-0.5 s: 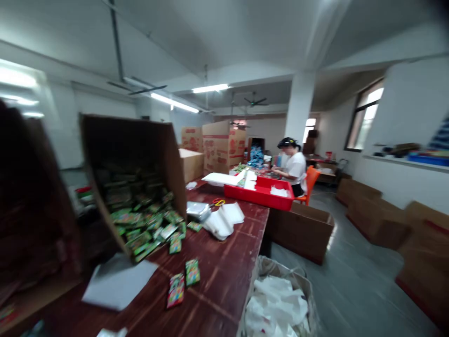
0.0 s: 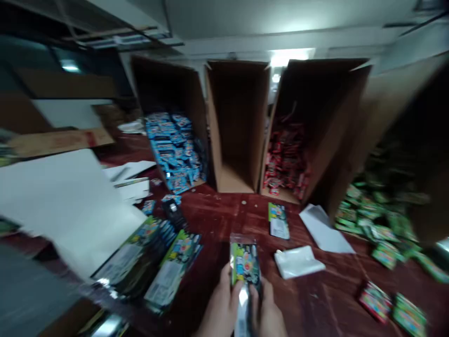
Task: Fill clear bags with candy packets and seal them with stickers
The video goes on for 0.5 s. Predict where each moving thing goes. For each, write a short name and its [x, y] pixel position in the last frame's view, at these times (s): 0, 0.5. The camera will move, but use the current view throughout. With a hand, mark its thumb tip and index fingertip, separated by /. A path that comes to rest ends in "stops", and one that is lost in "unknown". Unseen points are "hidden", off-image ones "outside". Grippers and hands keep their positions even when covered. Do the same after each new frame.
clear bag with green and black printed card: [245, 276] [233, 267]
left hand: [237, 286]/[232, 265] [199, 179]/[194, 169]
right hand: [257, 286]/[255, 281] [273, 249]/[278, 242]

